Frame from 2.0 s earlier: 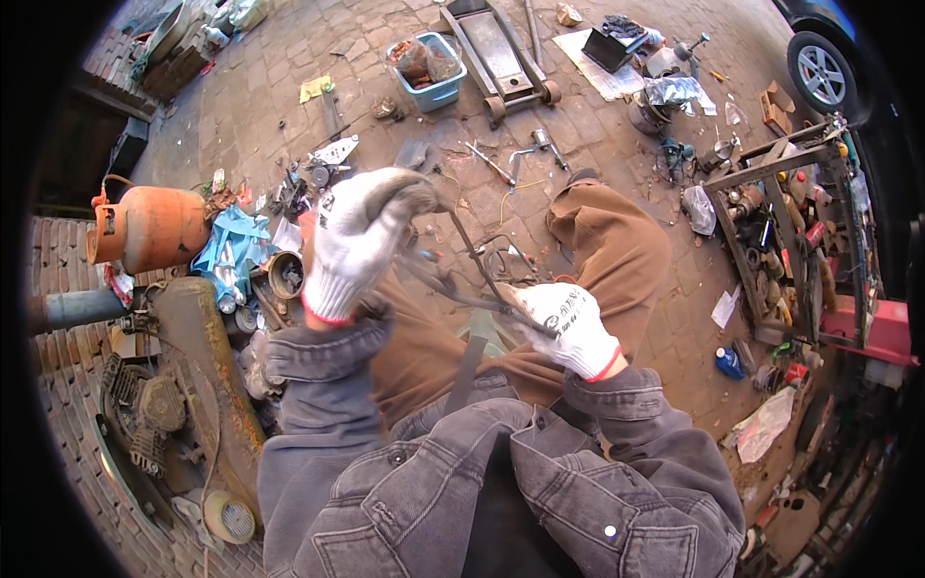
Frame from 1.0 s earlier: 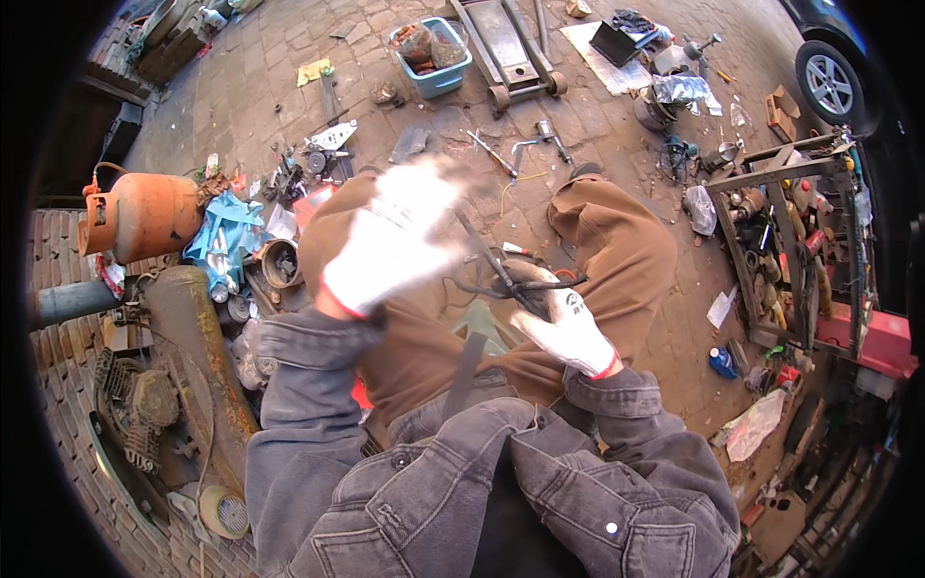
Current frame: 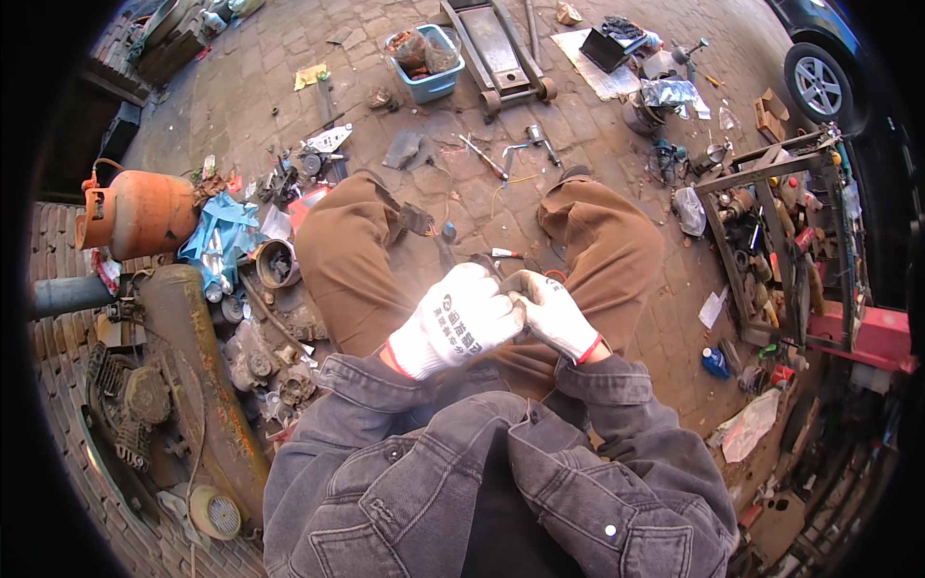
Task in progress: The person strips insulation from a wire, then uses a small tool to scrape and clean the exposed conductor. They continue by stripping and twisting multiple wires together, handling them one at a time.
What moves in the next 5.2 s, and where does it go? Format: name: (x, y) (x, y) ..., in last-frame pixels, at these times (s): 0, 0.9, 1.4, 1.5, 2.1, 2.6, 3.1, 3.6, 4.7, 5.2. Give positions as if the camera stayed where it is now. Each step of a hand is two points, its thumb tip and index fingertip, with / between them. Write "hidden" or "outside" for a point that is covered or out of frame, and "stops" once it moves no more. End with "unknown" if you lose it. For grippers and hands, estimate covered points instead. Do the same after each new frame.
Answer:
black wiring harness: (509, 296) (498, 258) (513, 259) (519, 261) (514, 263) (534, 262) (531, 262) (495, 245) (454, 250) (476, 256)
left hand: (507, 323)/(516, 312) (486, 271)/(484, 262) (499, 278)/(498, 258) (503, 281)/(506, 259) (519, 304)/(521, 289) (517, 292)/(519, 277) (503, 302)/(518, 268) (495, 277)/(487, 284) (426, 227)/(468, 246) (475, 272)/(482, 268)
right hand: (510, 301)/(500, 294) (501, 285)/(509, 244) (520, 296)/(521, 281) (518, 304)/(518, 290) (530, 313)/(522, 286) (539, 293)/(535, 289) (606, 188)/(578, 187) (582, 148)/(566, 153) (515, 265)/(520, 227) (520, 265)/(520, 267)

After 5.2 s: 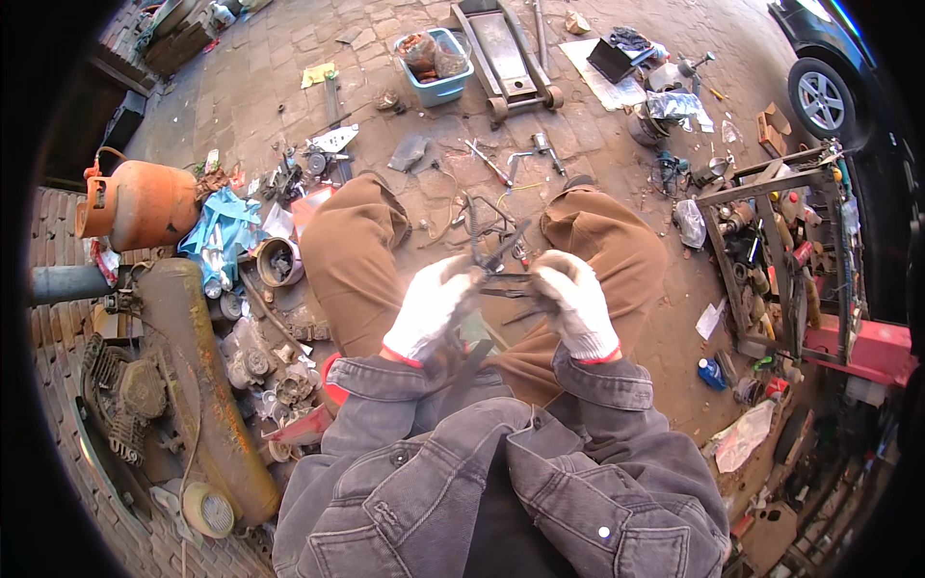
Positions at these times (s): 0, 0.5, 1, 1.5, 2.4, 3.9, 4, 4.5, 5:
black wiring harness: (484, 263) (514, 258) (509, 244) (554, 313) (528, 272) (450, 238) stops
strip of black tape: hidden hidden hidden hidden hidden (710, 185) (698, 163) hidden hidden
left hand: (483, 278)/(489, 275) (501, 284)/(502, 265) (485, 278)/(485, 278) (547, 349)/(538, 331) (536, 302)/(536, 297) (453, 258)/(460, 242) (457, 261)/(464, 248) stops
right hand: (527, 273)/(527, 275) (536, 298)/(532, 298) (661, 249)/(621, 242) (486, 214)/(494, 198) (527, 276)/(509, 239) (748, 206)/(739, 177) (725, 169)/(715, 146) (712, 142)/(712, 125) (709, 177)/(732, 170)

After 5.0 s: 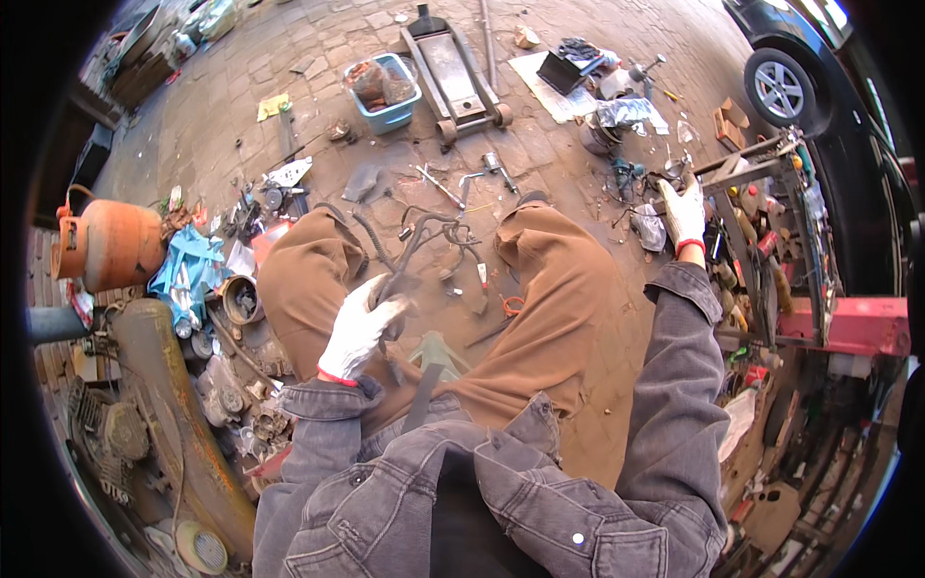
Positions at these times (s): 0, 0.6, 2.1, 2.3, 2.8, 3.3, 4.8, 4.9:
black wiring harness: (397, 272) (380, 272) (407, 281) (418, 279) (443, 293) (471, 318) (461, 337) (461, 337)
left hand: (401, 297)/(408, 285) (382, 295)/(389, 282) (412, 303)/(412, 288) (422, 309)/(422, 297) (441, 334)/(437, 318) (459, 357)/(452, 326) (442, 363)/(440, 318) (444, 363)/(440, 318)
right hand: (661, 181)/(685, 172) (653, 249)/(685, 235) (388, 517)/(355, 487) (392, 491)/(359, 461) (470, 294)/(466, 249) (484, 275)/(472, 265) (488, 319)/(478, 295) (494, 314)/(479, 294)

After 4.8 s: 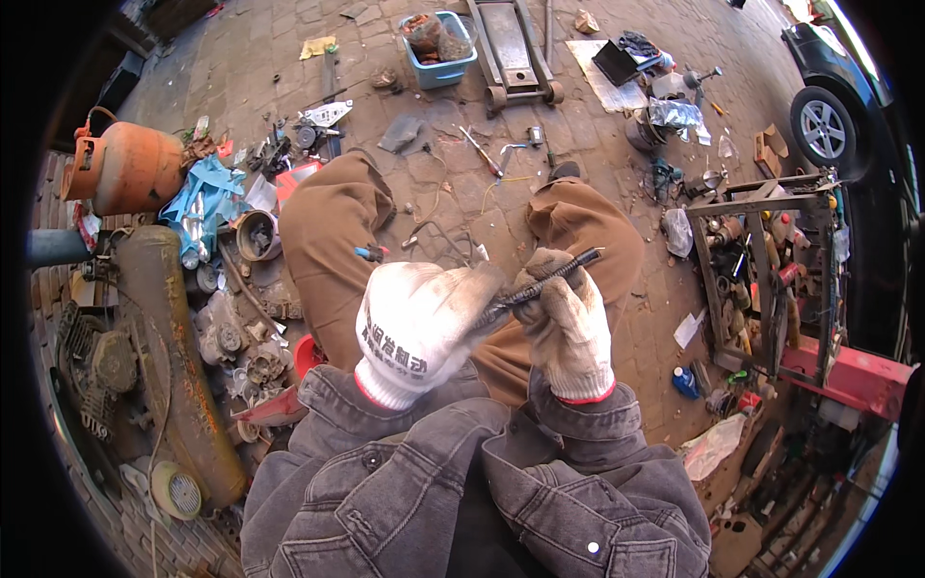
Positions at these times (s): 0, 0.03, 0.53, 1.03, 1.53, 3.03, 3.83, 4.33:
black wiring harness: (509, 301) (508, 301) (523, 296) (526, 288) (521, 299) (531, 277) (523, 273) (510, 273)
left hand: (482, 325)/(494, 275) (484, 326)/(495, 275) (499, 330)/(509, 289) (517, 317)/(519, 279) (511, 281)/(517, 270) (493, 271)/(500, 250) (506, 286)/(509, 270) (494, 288)/(492, 283)
right hand: (542, 285)/(531, 260) (548, 281)/(532, 259) (554, 295)/(538, 264) (541, 313)/(541, 285) (556, 280)/(537, 262) (578, 270)/(564, 244) (536, 281)/(539, 253) (540, 268)/(541, 241)

